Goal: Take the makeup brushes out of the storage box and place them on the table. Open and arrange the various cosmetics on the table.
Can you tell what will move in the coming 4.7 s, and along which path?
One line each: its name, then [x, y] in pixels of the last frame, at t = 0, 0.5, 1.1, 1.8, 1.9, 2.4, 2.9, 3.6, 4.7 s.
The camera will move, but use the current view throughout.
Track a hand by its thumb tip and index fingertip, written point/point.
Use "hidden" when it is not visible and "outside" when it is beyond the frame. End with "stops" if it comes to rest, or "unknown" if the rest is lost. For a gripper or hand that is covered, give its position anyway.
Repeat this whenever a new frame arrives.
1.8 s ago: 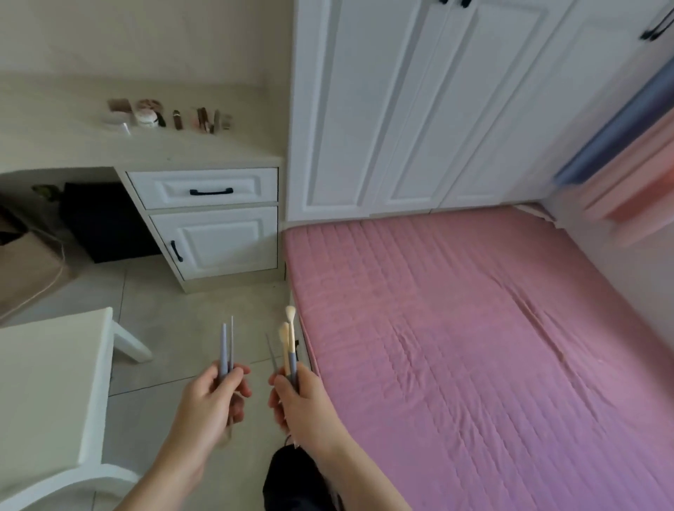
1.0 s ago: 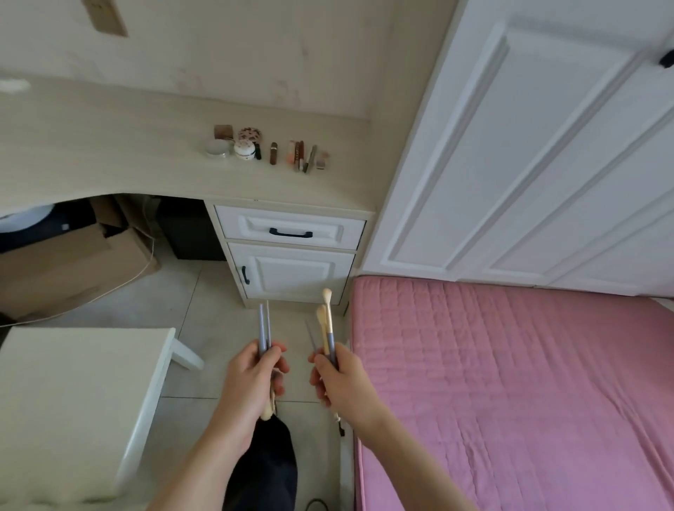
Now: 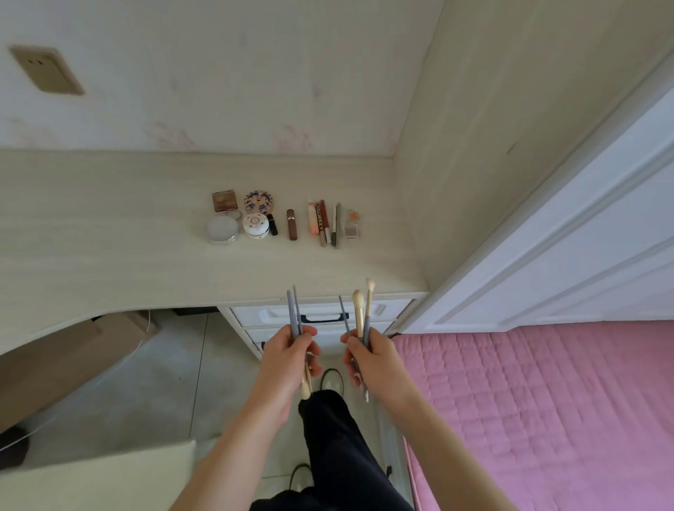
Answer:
bunch of grey makeup brushes (thick and thin handles): [298, 337] [336, 240] [362, 228] [375, 234] [377, 233] [379, 232] [371, 229] stops
bunch of grey makeup brushes with cream bristles: [361, 337] [382, 245] [393, 232] [392, 236] [390, 238] [388, 233] [387, 226] stops
left hand: [307, 336]/[316, 333] [343, 235]/[345, 235] [366, 227]/[368, 229] [373, 236]/[377, 238] [374, 235]/[377, 238] [373, 234]/[374, 230] [334, 209]/[337, 208] [219, 211]/[222, 209] [214, 231]/[218, 224]
right hand: [351, 340]/[341, 342] [374, 241]/[368, 245] [385, 228]/[382, 231] [398, 229]/[391, 232] [400, 232]/[396, 232] [398, 230]/[397, 230] [366, 211]/[367, 209] [259, 222]/[263, 213] [226, 257]/[243, 230]

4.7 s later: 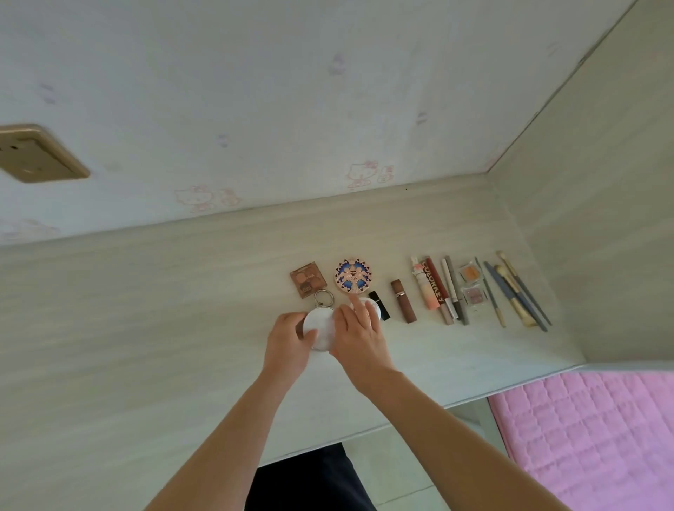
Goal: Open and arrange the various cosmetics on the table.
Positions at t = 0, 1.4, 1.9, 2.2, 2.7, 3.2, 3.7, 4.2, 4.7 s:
round silver compact with ring: [320, 328] [216, 323] [176, 402] [158, 432] [150, 413] [140, 418] [134, 420] [138, 417] [140, 417]
left hand: [313, 332]/[312, 317] [225, 350]/[211, 306] [182, 414]/[168, 375] [168, 452]/[153, 406] [163, 436]/[144, 387] [159, 434]/[133, 389] [142, 446]/[134, 384] [143, 442]/[137, 392] [153, 437]/[134, 376]
right hand: [334, 363]/[346, 321] [226, 336]/[221, 313] [175, 426]/[177, 386] [157, 450]/[156, 414] [144, 436]/[140, 392] [128, 451]/[122, 405] [121, 447]/[128, 407] [138, 442]/[118, 404] [137, 425]/[114, 408]

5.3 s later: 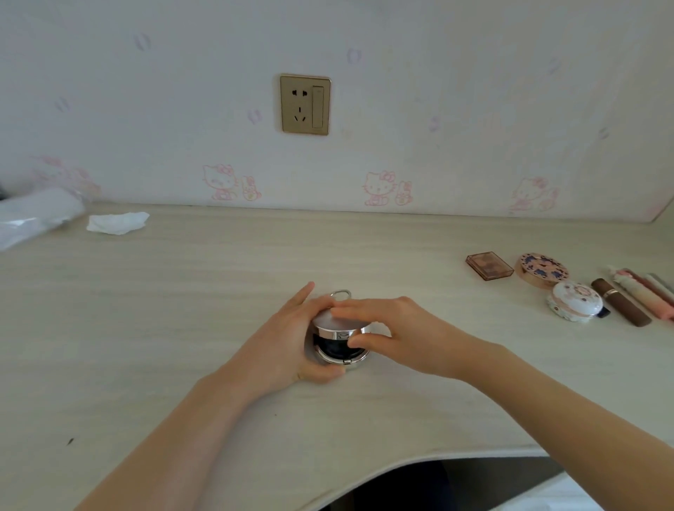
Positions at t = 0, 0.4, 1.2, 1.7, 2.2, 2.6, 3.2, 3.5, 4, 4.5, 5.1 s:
round silver compact with ring: [340, 337] [338, 331] [336, 324] [337, 323] [331, 308] [325, 272] [318, 241] [317, 235] stops
left hand: [345, 372]/[343, 298] [325, 361]/[307, 312] [319, 383]/[339, 349] [316, 360]/[321, 322] [320, 330]/[317, 310] [317, 291]/[314, 267] [312, 253]/[309, 232] [311, 247]/[307, 226] [308, 253]/[302, 232] [352, 271]/[349, 250] [488, 272]/[483, 262]
right hand: [350, 335]/[328, 312] [350, 330]/[332, 300] [346, 299]/[323, 290] [352, 341]/[367, 284] [338, 325]/[355, 272] [330, 285]/[348, 245] [317, 252]/[338, 220] [318, 246]/[338, 215] [328, 251]/[344, 221] [412, 278]/[410, 252] [540, 264]/[535, 249]

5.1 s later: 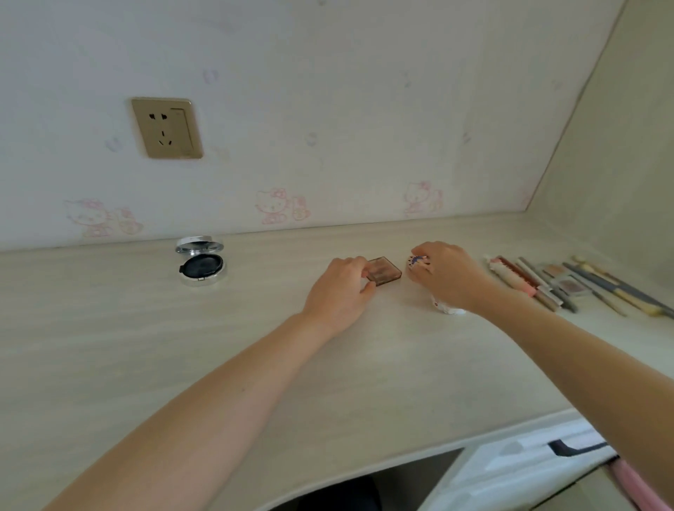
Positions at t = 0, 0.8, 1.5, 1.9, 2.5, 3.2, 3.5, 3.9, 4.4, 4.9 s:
rose-gold compact with blue pattern: [418, 262] [426, 265] [418, 233] [361, 259] [250, 321] [211, 328] [220, 327] [222, 331] [231, 326] [235, 336]
left hand: [369, 280]/[368, 270] [423, 274]/[409, 262] [419, 244]/[389, 214] [338, 250]/[350, 255] [227, 309]/[245, 314] [222, 351]/[226, 314] [226, 356]/[229, 314] [226, 363]/[229, 315] [244, 361]/[211, 309] [239, 370]/[230, 328]
right hand: [415, 265]/[413, 250] [431, 267]/[449, 273] [434, 227]/[433, 220] [380, 255]/[373, 248] [245, 344]/[251, 281] [225, 329]/[210, 313] [215, 347]/[212, 323] [228, 334]/[210, 314] [247, 293]/[228, 299] [251, 296]/[240, 305]

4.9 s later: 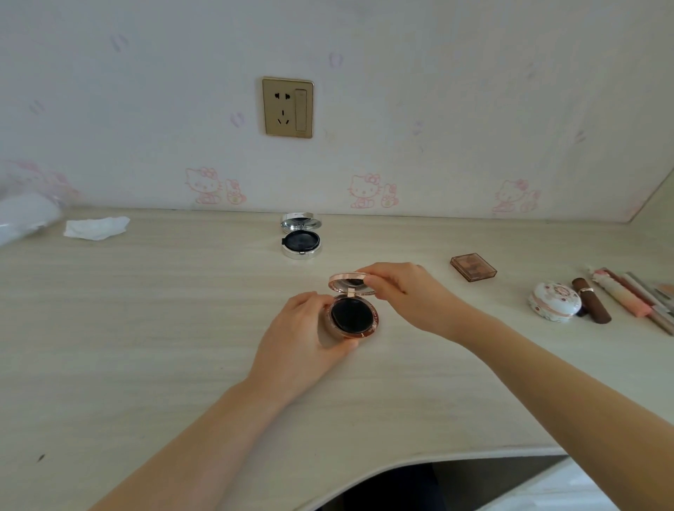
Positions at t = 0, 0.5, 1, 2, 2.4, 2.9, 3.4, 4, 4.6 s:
rose-gold compact with blue pattern: [352, 310] [352, 311] [351, 308] [356, 294] [353, 258] [345, 241] stops
left hand: [363, 341]/[341, 302] [357, 335]/[342, 298] [357, 333]/[346, 299] [364, 316]/[357, 291] [360, 275]/[352, 259] [338, 263]/[338, 253] [337, 283]/[340, 268] [340, 265]/[345, 251] [458, 288]/[463, 272]
right hand: [368, 274]/[352, 282] [360, 275]/[347, 283] [359, 266]/[350, 278] [364, 317]/[366, 279] [363, 277]/[362, 260] [354, 258]/[355, 247] [362, 256]/[358, 245] [379, 260]/[375, 243] [514, 275]/[505, 254]

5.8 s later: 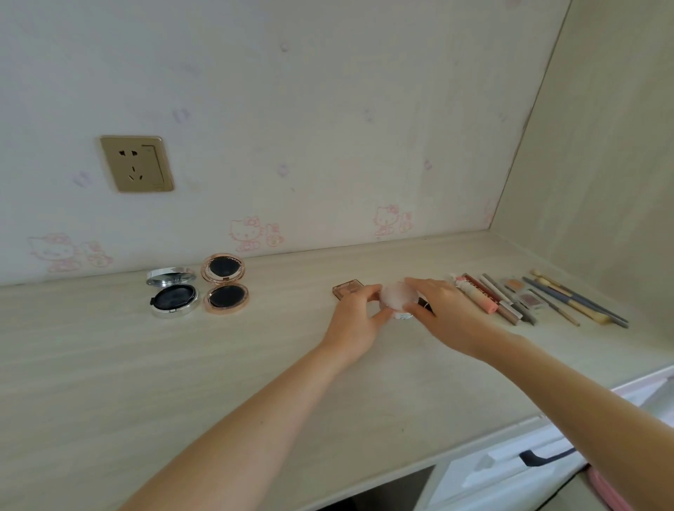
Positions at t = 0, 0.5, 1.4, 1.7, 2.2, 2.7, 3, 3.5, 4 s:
white floral round compact: [399, 298] [326, 298] [202, 335] [196, 339] [201, 342] [197, 340] [193, 344] [186, 341] [202, 334]
left hand: [396, 308]/[392, 291] [324, 308]/[320, 288] [206, 347]/[203, 316] [194, 351]/[195, 321] [209, 369]/[196, 325] [184, 340]/[194, 316] [178, 341]/[195, 322] [167, 340]/[190, 317] [179, 341]/[187, 328]
right hand: [405, 301]/[405, 275] [332, 300]/[329, 275] [214, 329]/[218, 318] [211, 333]/[213, 317] [185, 337]/[191, 322] [179, 362]/[183, 317] [175, 365]/[176, 336] [175, 367]/[172, 314] [207, 302]/[196, 304]

